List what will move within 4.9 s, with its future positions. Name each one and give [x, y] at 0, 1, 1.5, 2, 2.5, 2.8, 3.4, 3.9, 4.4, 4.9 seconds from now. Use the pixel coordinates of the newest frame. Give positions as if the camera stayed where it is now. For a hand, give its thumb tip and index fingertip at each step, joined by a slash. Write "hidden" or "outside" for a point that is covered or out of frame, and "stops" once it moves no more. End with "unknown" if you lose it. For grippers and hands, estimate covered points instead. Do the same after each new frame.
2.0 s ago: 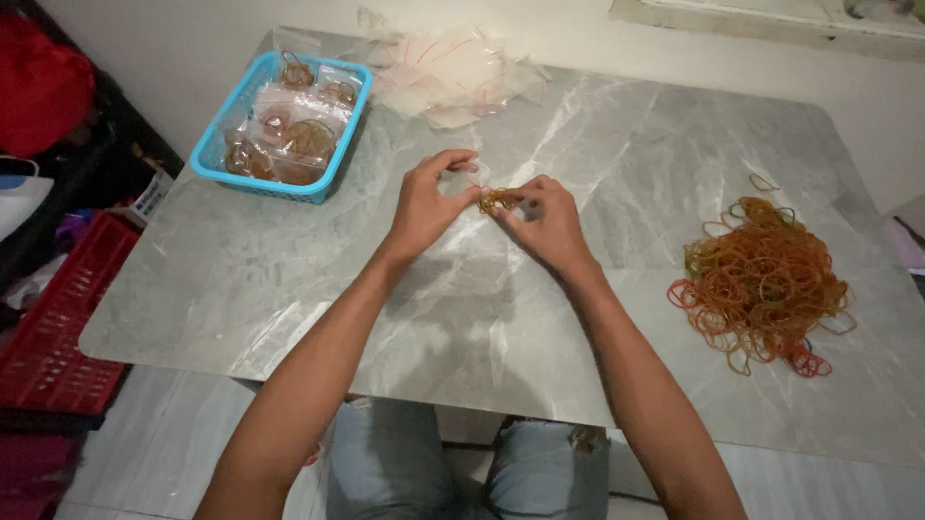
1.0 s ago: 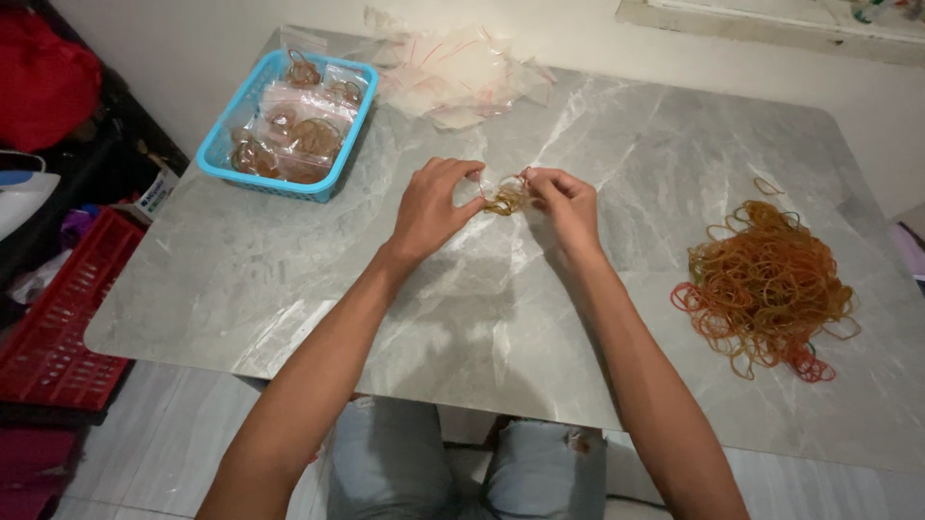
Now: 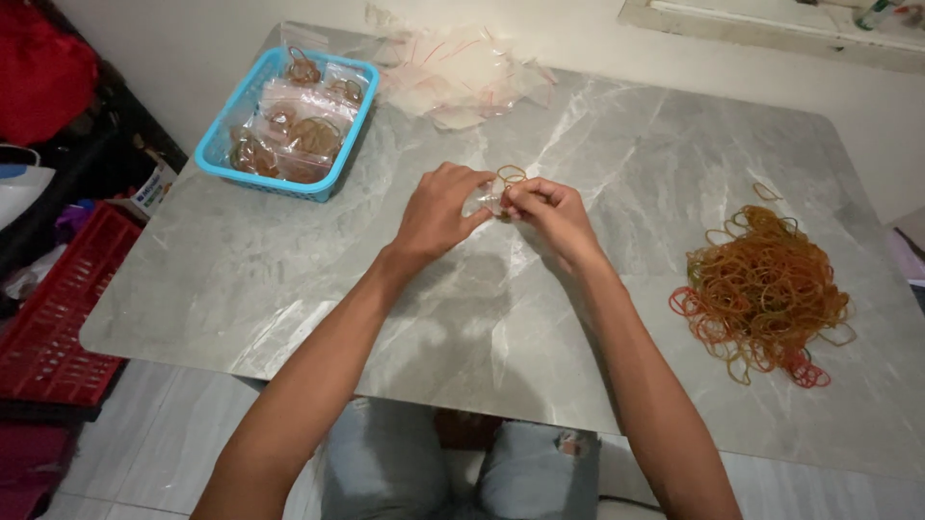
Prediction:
small clear zip bag: [483, 196] [484, 198] [480, 189] [489, 195] [489, 201] [487, 193] [465, 181] [465, 183] [465, 184] [484, 197]
yellow-brown rubber band: [510, 175] [507, 173] [505, 172] [505, 173] [507, 176] [508, 176] [508, 177] [521, 190] [534, 176] [516, 185]
left hand: [490, 215]/[496, 181] [495, 214]/[499, 176] [494, 206]/[490, 170] [495, 218]/[502, 176] [501, 226]/[509, 186] [495, 215]/[499, 179] [488, 200]/[486, 164] [485, 201]/[487, 167] [485, 203]/[485, 168] [488, 214]/[495, 179]
right hand: [509, 192]/[507, 194] [503, 200]/[491, 199] [504, 195]/[502, 177] [489, 213]/[491, 204] [490, 210]/[498, 213] [519, 187]/[509, 198] [526, 199]/[518, 172] [523, 211]/[523, 207] [534, 192]/[534, 191] [523, 180]/[524, 180]

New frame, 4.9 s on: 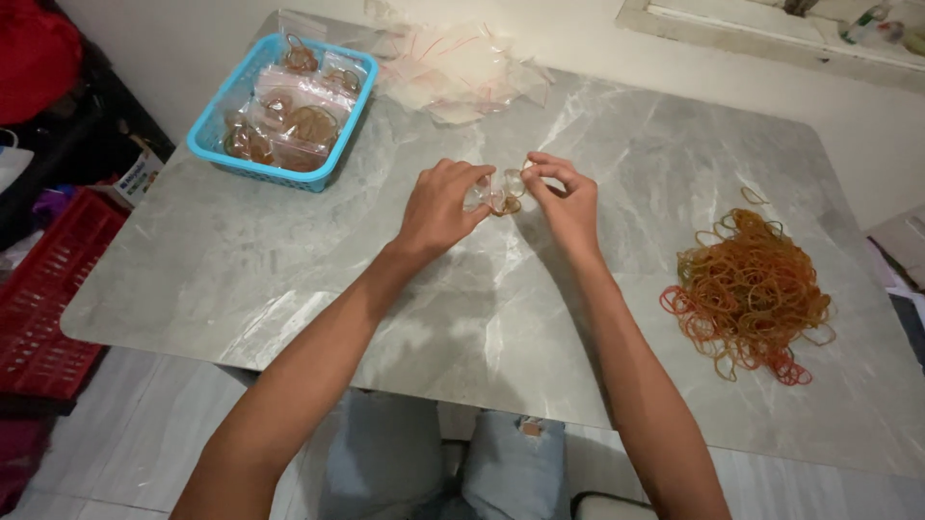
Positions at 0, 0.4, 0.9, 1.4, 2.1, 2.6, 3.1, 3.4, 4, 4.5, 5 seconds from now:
right hand: [522, 176]/[523, 175] [520, 177]/[519, 178] [520, 177]/[520, 177] [503, 195]/[505, 188] [501, 190]/[503, 187] [513, 189]/[497, 182] [508, 180]/[507, 176] [516, 174]/[510, 163] [518, 172]/[515, 166] [518, 175]/[522, 161] [511, 183]/[514, 171]

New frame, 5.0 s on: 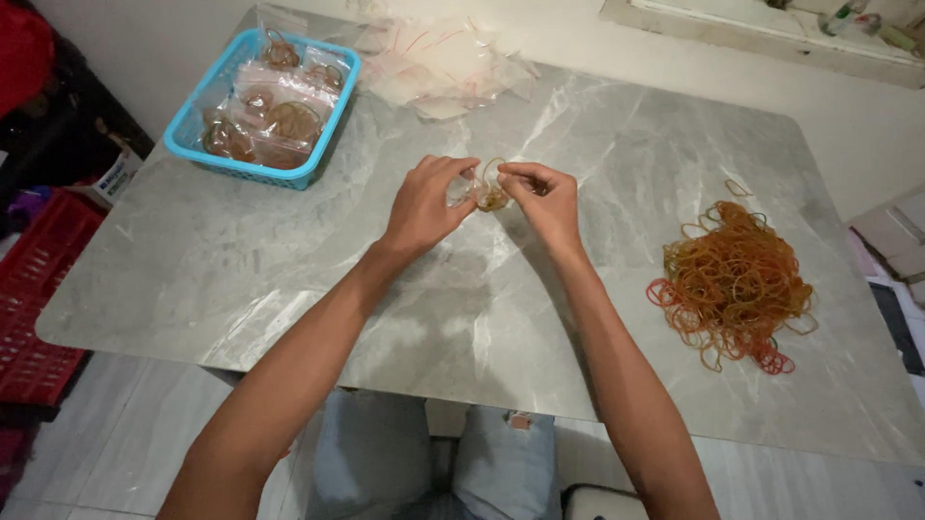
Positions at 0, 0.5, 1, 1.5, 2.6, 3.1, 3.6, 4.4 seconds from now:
small clear zip bag: [464, 188] [463, 188] [463, 189] [473, 210] [471, 199] [469, 189] [450, 171] [453, 180]
yellow-brown rubber band: [494, 170] [480, 185] hidden hidden hidden hidden hidden hidden
left hand: [473, 200]/[477, 164] [479, 201]/[478, 169] [472, 202]/[480, 168] [489, 218]/[499, 186] [487, 210]/[489, 173] [482, 199]/[484, 162] [474, 176]/[465, 146] [473, 188]/[470, 155]
right hand: [497, 178]/[500, 165] [484, 189]/[480, 179] [486, 184]/[482, 185] [485, 209]/[480, 215] [477, 195]/[478, 203] [474, 193]/[483, 182] [500, 213]/[506, 193] [504, 214]/[513, 213]

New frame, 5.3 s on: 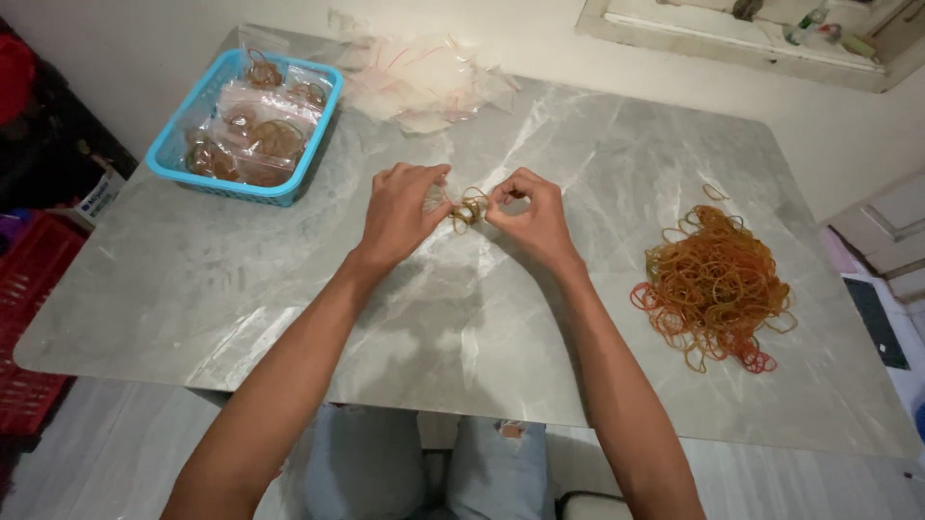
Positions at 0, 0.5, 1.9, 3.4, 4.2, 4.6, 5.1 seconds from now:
small clear zip bag: [438, 195] [448, 200] [447, 197] [444, 201] [455, 207] [428, 185] [425, 184]
left hand: [448, 209]/[449, 171] [455, 214]/[457, 182] [463, 210]/[461, 177] [449, 214]/[457, 180] [465, 221]/[471, 188] [453, 194]/[445, 168] [448, 192]/[442, 165]
right hand: [486, 207]/[492, 204] [485, 208]/[492, 204] [484, 186]/[470, 194] [487, 206]/[488, 201] [476, 197]/[468, 213] [467, 215]/[470, 207] [471, 224]/[475, 221]

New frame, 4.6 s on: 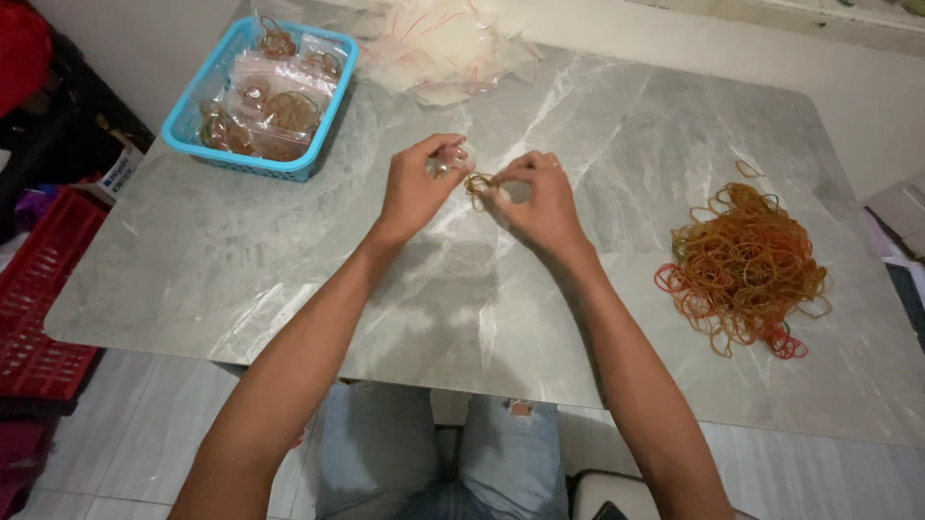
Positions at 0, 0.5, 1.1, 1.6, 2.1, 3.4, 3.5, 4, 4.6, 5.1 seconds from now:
small clear zip bag: [447, 160] [444, 160] [449, 168] [465, 180] [475, 189] [474, 185] [479, 185] [485, 181] [480, 183] [452, 166]
left hand: [472, 170]/[465, 142] [468, 168]/[462, 140] [459, 181]/[463, 145] [477, 197]/[483, 162] [486, 207]/[499, 172] [491, 206]/[495, 169] [492, 208]/[499, 167] [490, 197]/[496, 166] [495, 208]/[494, 156] [476, 164]/[466, 136]
right hand: [487, 193]/[490, 184] [491, 201]/[494, 199] [510, 171]/[510, 167] [495, 179]/[494, 171] [484, 194]/[482, 191] [492, 186]/[483, 177] [496, 185]/[487, 176] [507, 174]/[497, 172] [497, 179]/[491, 172] [508, 174]/[510, 162]

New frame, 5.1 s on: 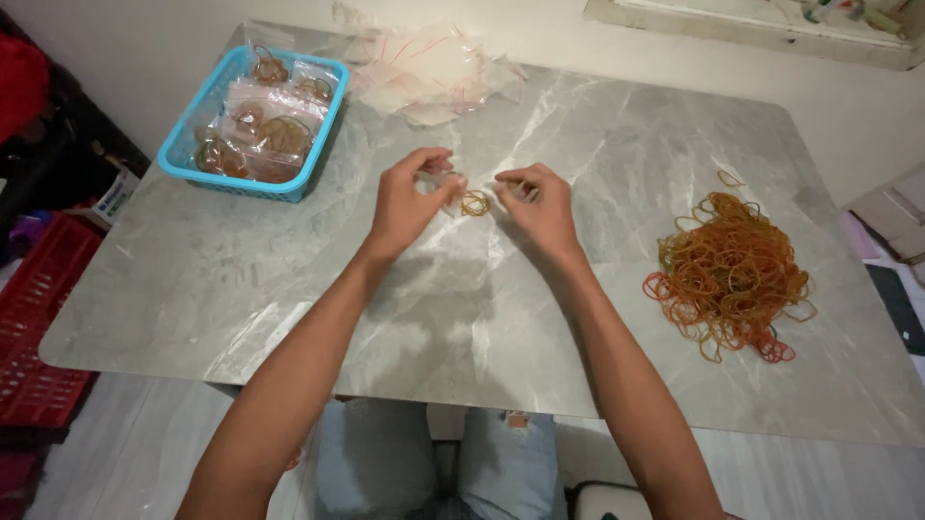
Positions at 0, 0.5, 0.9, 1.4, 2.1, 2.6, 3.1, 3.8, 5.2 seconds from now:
small clear zip bag: [439, 183] [428, 176] [420, 175] [427, 178] [450, 193] [467, 207] [464, 201] [460, 194] [443, 190]
yellow-brown rubber band: hidden [474, 201] [481, 199] [491, 173] [473, 186] [480, 195] hidden hidden hidden
left hand: [462, 181]/[452, 155] [454, 172]/[439, 143] [452, 175]/[438, 146] [448, 186]/[443, 151] [466, 207]/[468, 169] [477, 224]/[490, 188] [483, 221]/[491, 195] [483, 205]/[482, 173] [452, 204]/[461, 168]
right hand: [495, 190]/[496, 178] [486, 212]/[484, 204] [491, 198]/[490, 190] [500, 175]/[506, 167] [487, 186]/[489, 177] [476, 214]/[469, 216] [464, 201]/[475, 228] [480, 192]/[472, 208] [492, 202]/[494, 199]

